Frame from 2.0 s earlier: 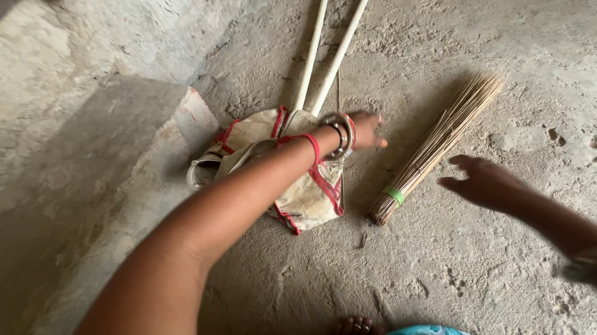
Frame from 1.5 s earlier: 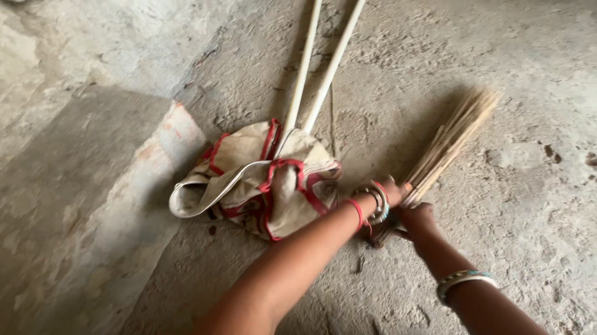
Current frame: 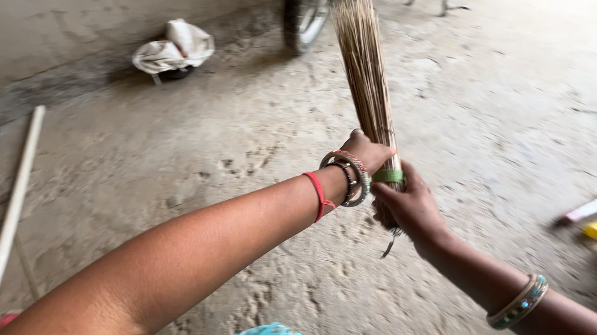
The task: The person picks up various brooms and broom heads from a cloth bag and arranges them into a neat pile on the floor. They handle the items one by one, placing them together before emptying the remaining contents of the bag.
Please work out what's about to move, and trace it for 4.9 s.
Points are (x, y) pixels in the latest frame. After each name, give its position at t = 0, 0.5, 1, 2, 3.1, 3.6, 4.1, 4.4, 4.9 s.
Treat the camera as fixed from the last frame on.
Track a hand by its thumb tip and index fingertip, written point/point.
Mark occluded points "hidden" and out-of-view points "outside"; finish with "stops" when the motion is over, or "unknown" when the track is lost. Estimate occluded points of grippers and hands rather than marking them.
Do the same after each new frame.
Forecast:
stick broom with green band: (373, 107) (582, 130) outside outside hidden hidden hidden hidden hidden
left hand: (396, 150)/(371, 143) outside/(553, 177) outside outside (534, 148)/(533, 141) (295, 105)/(290, 100) (222, 136)/(221, 132) (199, 137)/(198, 133) (61, 203)/(66, 203)
right hand: (375, 184)/(387, 167) (569, 195)/(572, 196) outside outside (589, 159)/outside (329, 108)/(345, 105) (263, 125)/(265, 120) (196, 128)/(199, 127) (103, 231)/(100, 233)

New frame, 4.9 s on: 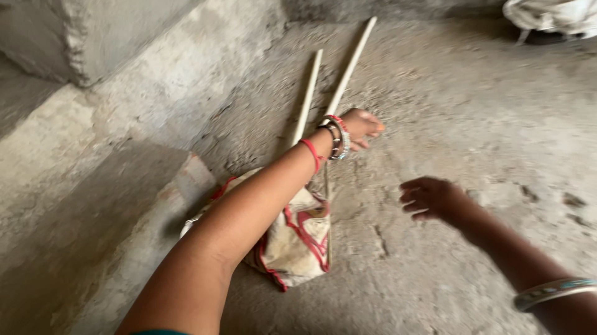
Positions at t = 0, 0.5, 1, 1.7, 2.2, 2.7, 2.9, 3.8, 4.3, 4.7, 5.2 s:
long white pipe: (340, 93) (343, 99) (353, 110) (520, 142) outside hidden hidden hidden hidden hidden hidden
left hand: (381, 128)/(379, 128) (326, 176)/(318, 175) (353, 153)/(350, 157) (548, 178)/(541, 183) outside unknown
right hand: (415, 191)/(404, 187) (335, 191)/(333, 191) (345, 163)/(338, 172) (541, 199)/(538, 212) outside unknown

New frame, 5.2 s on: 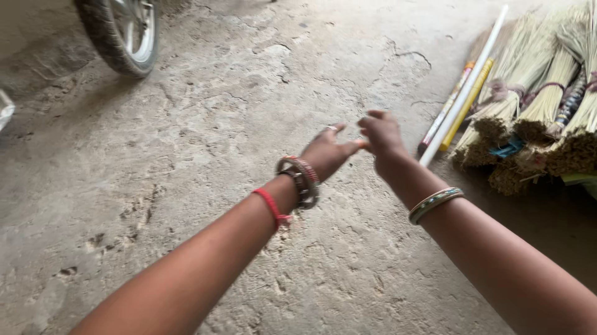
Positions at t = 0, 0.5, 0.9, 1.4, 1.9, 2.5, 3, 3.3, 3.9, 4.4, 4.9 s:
short white pipe: outside outside outside outside outside outside outside outside outside (109, 213) (372, 126)
left hand: (364, 145)/(340, 129) (175, 184)/(159, 173) (41, 289)/(25, 283) outside outside outside outside outside outside/(38, 333) (179, 204)/(179, 205) (380, 161)/(371, 147)
right hand: (362, 124)/(368, 114) (197, 168)/(205, 145) (61, 274)/(65, 252) outside outside outside outside outside outside (185, 259)/(198, 268) (366, 178)/(365, 170)

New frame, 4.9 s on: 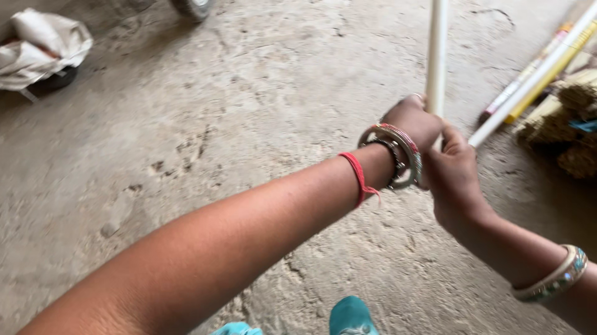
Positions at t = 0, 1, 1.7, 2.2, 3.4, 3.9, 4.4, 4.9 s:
short white pipe: (436, 74) (500, 119) (523, 105) stops
left hand: (434, 121)/(426, 104) (471, 149)/(451, 143) (473, 140)/(447, 129) (389, 119)/(368, 109) (75, 294)/(68, 279) outside outside outside
right hand: (415, 138)/(415, 129) (475, 139)/(491, 147) (466, 136)/(474, 128) (389, 122)/(397, 107) (143, 217)/(155, 212) outside outside outside

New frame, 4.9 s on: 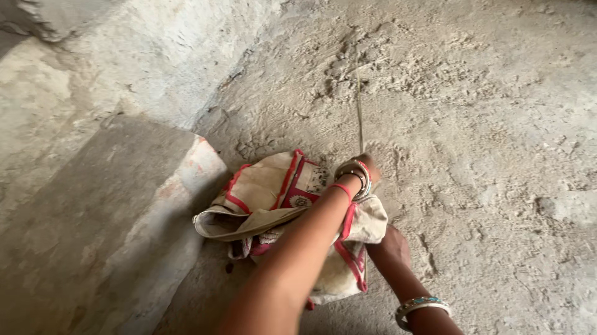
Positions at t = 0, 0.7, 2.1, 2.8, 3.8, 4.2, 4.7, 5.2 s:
beige cloth bag with red trim: (294, 223) (294, 223) (294, 223) (294, 223) (294, 223) (294, 223) (294, 223) (277, 241)
right hand: (368, 228)/(371, 238) (369, 234)/(378, 224) unknown

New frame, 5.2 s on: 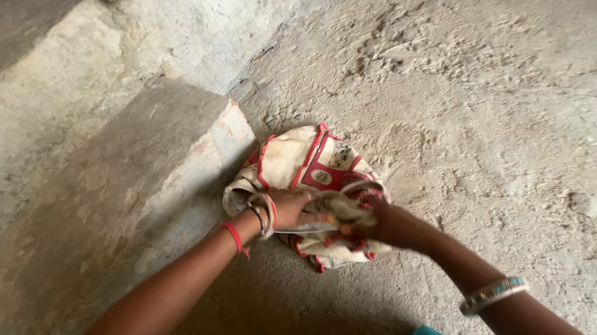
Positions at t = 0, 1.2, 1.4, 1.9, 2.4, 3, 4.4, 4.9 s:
beige cloth bag with red trim: (312, 195) outside outside outside outside outside outside outside
left hand: (332, 224)/(326, 196) outside outside outside outside outside outside outside
right hand: (344, 229)/(344, 205) outside outside outside outside outside outside outside

